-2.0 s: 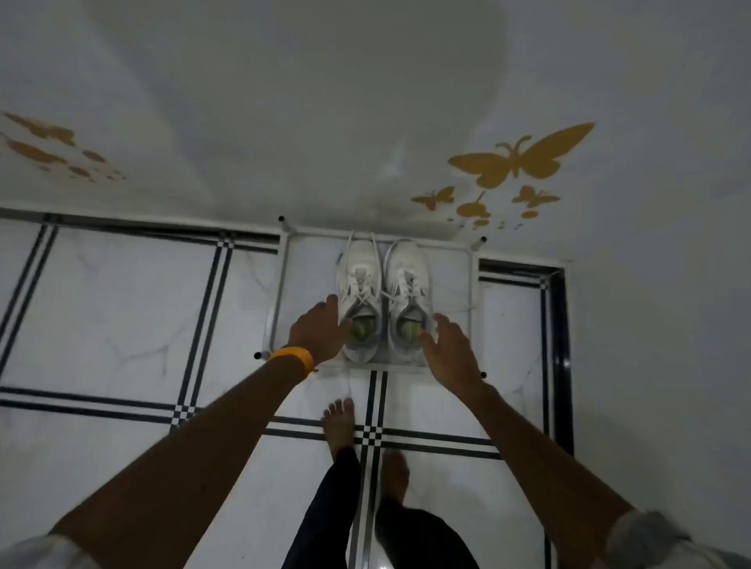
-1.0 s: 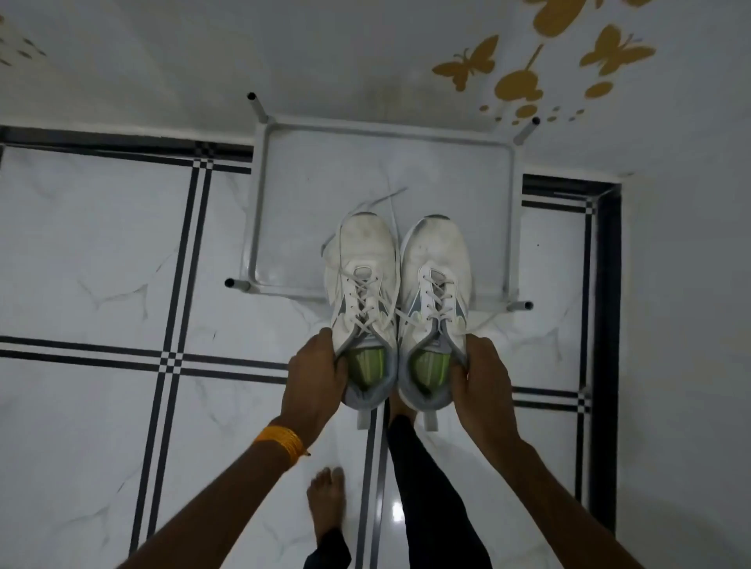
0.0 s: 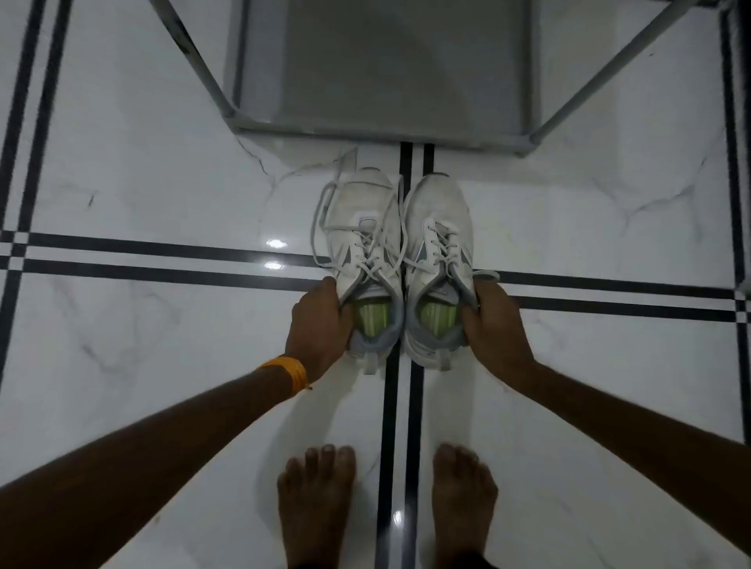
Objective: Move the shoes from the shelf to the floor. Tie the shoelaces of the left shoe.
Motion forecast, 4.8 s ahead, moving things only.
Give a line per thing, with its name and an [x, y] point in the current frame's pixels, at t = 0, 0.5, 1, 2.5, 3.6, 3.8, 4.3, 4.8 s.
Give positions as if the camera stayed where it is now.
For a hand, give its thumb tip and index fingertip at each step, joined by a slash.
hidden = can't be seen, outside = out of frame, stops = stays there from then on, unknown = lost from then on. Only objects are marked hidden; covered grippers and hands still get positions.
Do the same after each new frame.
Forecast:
white sneaker with green insole: [367, 266] [367, 286] [368, 283] [378, 302] [374, 296] [372, 287] stops
left hand: [347, 296]/[342, 300] [341, 268]/[357, 277] [324, 254]/[330, 262] [401, 235]/[412, 203] [371, 222]/[368, 226] [282, 239]/[297, 234] [349, 270]/[356, 253] [368, 276]/[365, 270]
right hand: [467, 303]/[460, 298] [396, 279]/[393, 303] [416, 257]/[412, 261] [405, 174]/[388, 201] [472, 241]/[501, 253] [508, 248]/[546, 265] [455, 251]/[450, 226] [403, 275]/[392, 270]

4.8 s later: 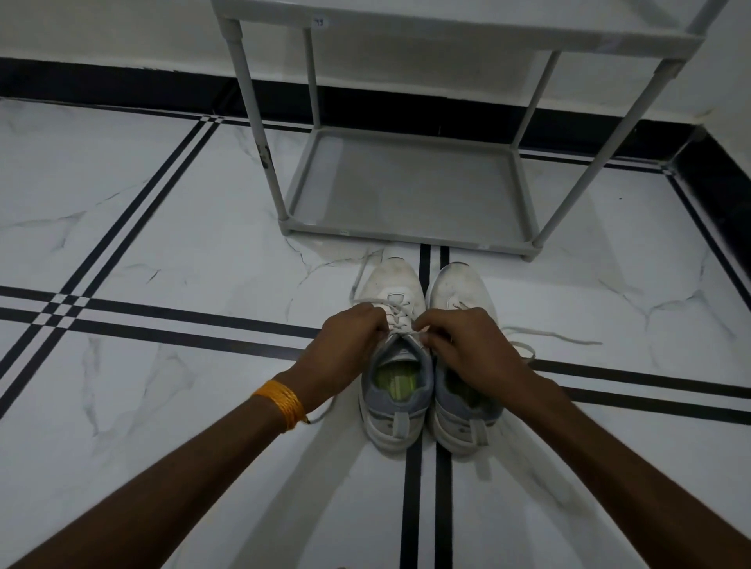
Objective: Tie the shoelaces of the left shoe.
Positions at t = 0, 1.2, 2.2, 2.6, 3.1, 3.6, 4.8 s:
left hand: [390, 335]/[387, 330] [382, 286]/[393, 297] [409, 300]/[402, 303] [408, 304]/[397, 304] [396, 295]/[401, 301] [397, 301]/[406, 316] [350, 304]/[349, 314]
right hand: [424, 331]/[414, 329] [420, 301]/[407, 287] [415, 319]/[404, 289] [408, 330]/[405, 313] [412, 311]/[412, 315] [403, 323]/[421, 316] [444, 311]/[459, 317]

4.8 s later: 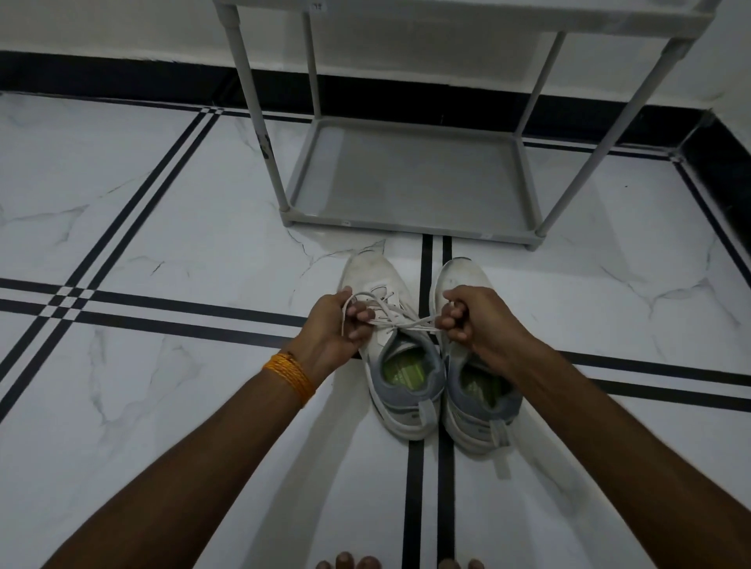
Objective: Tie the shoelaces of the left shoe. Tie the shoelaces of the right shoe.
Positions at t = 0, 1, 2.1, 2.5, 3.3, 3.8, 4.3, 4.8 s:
white sneaker with green insole: [392, 340] [397, 342] [384, 345] [372, 344] [363, 342] stops
left hand: [352, 294]/[350, 303] [393, 323]/[395, 318] [377, 309]/[363, 327] [364, 307]/[350, 319] [434, 290]/[436, 294] [465, 327]/[451, 333] [471, 311]/[460, 332] [448, 291]/[439, 312]
right hand: [445, 300]/[461, 306] [421, 333]/[420, 328] [421, 347]/[413, 326] [463, 332]/[471, 306] [515, 342]/[505, 348] [512, 334]/[505, 338] [487, 344]/[509, 352] [481, 344]/[510, 356]

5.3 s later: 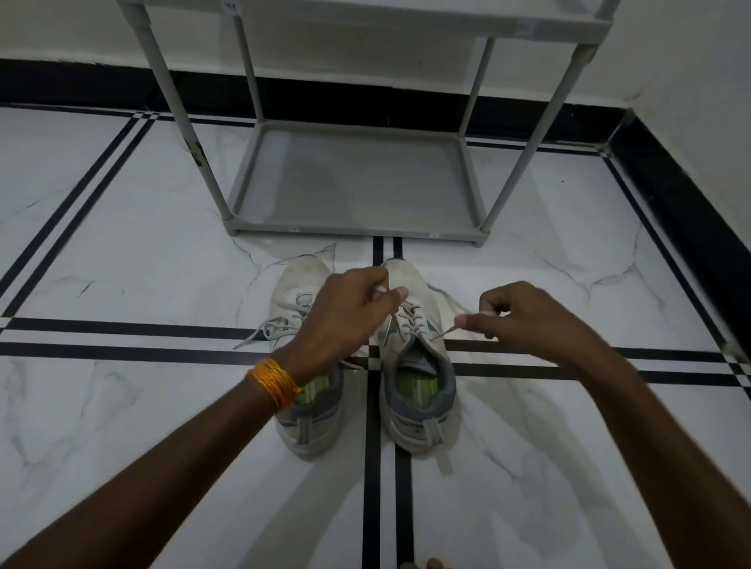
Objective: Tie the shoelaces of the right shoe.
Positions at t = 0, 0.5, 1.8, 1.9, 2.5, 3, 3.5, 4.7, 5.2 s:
left hand: [405, 286]/[380, 310] [444, 274]/[428, 265] [436, 238]/[420, 258] [438, 232]/[435, 258] [374, 236]/[376, 237] [391, 330]/[401, 320] [410, 329]/[407, 325] [399, 272]/[405, 301] [410, 294]/[417, 296]
right hand: [453, 318]/[490, 333] [429, 216]/[431, 225] [444, 205]/[440, 209] [447, 205]/[442, 211] [490, 250]/[505, 271] [437, 339]/[435, 324] [443, 326]/[453, 336] [443, 285]/[419, 295] [432, 298]/[419, 290]

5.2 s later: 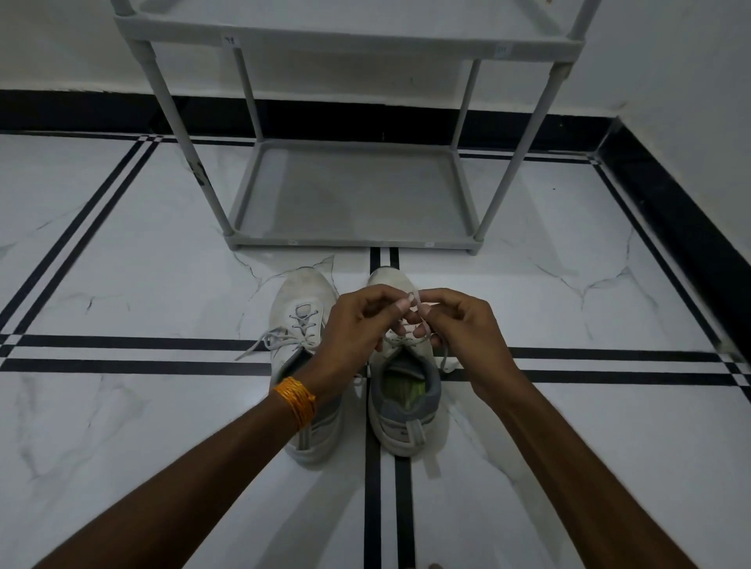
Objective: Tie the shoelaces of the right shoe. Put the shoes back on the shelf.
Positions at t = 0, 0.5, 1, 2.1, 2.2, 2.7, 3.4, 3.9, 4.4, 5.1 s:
white sneaker with green insole: [304, 357] [304, 357] [304, 357] [304, 357] [304, 357] [304, 357] [304, 357] [304, 357] [304, 357] [321, 299]
white sneaker with green insole: [402, 359] [400, 359] [401, 358] [401, 359] [401, 360] [400, 355] [401, 356] [393, 353] [389, 353] [394, 309]
left hand: [403, 301]/[411, 303] [415, 317]/[417, 309] [410, 313]/[400, 314] [405, 304]/[406, 317] [406, 304]/[406, 317] [345, 306]/[335, 320] [366, 288]/[362, 303] [362, 289]/[359, 300] [322, 333]/[300, 289] [302, 333]/[289, 289]
right hand: [425, 304]/[412, 297] [421, 317]/[421, 304] [416, 324]/[409, 309] [405, 323]/[411, 312] [409, 314]/[416, 314] [470, 342]/[463, 355] [458, 335]/[472, 345] [467, 345]/[478, 347] [410, 343]/[434, 310] [422, 338]/[427, 296]

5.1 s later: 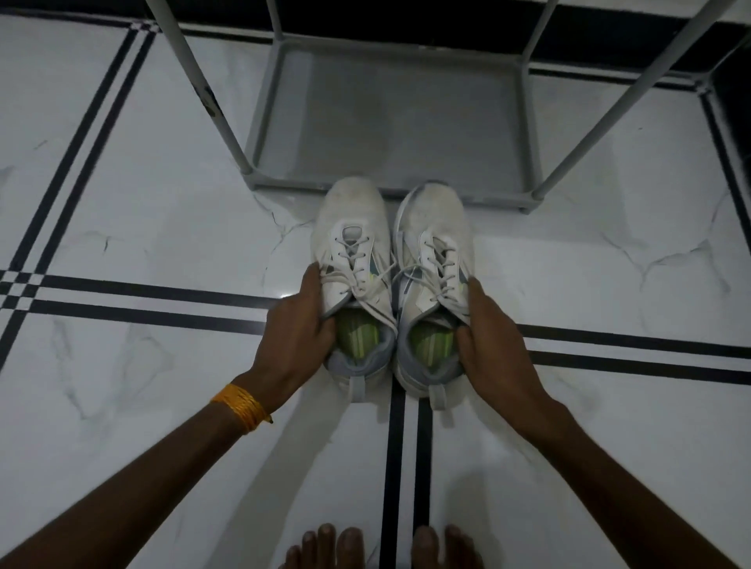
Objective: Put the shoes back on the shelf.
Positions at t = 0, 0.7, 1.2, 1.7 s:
white sneaker with green insole: [356, 285] hidden outside outside
white sneaker with green insole: [433, 290] hidden outside outside

